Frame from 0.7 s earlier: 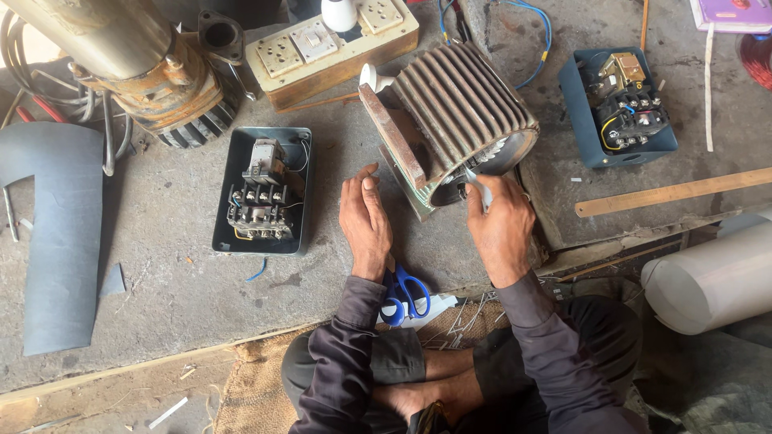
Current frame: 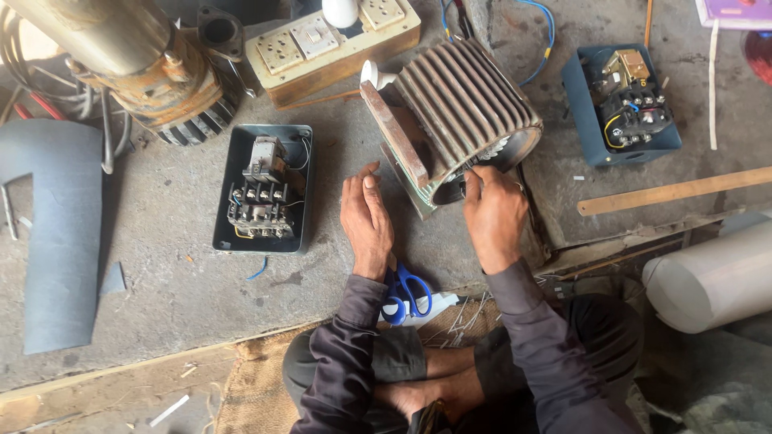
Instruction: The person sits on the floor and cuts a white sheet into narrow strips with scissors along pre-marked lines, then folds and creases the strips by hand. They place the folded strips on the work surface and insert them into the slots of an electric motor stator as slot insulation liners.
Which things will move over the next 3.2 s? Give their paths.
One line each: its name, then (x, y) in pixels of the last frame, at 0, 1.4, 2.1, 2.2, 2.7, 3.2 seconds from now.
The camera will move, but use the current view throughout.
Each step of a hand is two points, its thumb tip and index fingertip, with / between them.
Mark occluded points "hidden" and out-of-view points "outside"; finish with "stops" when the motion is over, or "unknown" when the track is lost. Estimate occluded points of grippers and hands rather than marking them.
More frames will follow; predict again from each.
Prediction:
folded white insulation strip: hidden (475, 180) (471, 181) (473, 184) (466, 204) (467, 198)
left hand: (367, 177)/(375, 164) (361, 177)/(370, 165) (358, 178)/(368, 165) (358, 181)/(368, 169) (355, 194)/(361, 186) (353, 196)/(357, 187)
right hand: (468, 175)/(475, 171) (467, 182)/(481, 174) (467, 185)/(477, 173) (469, 194)/(479, 181) (481, 216)/(479, 200) (459, 211)/(476, 197)

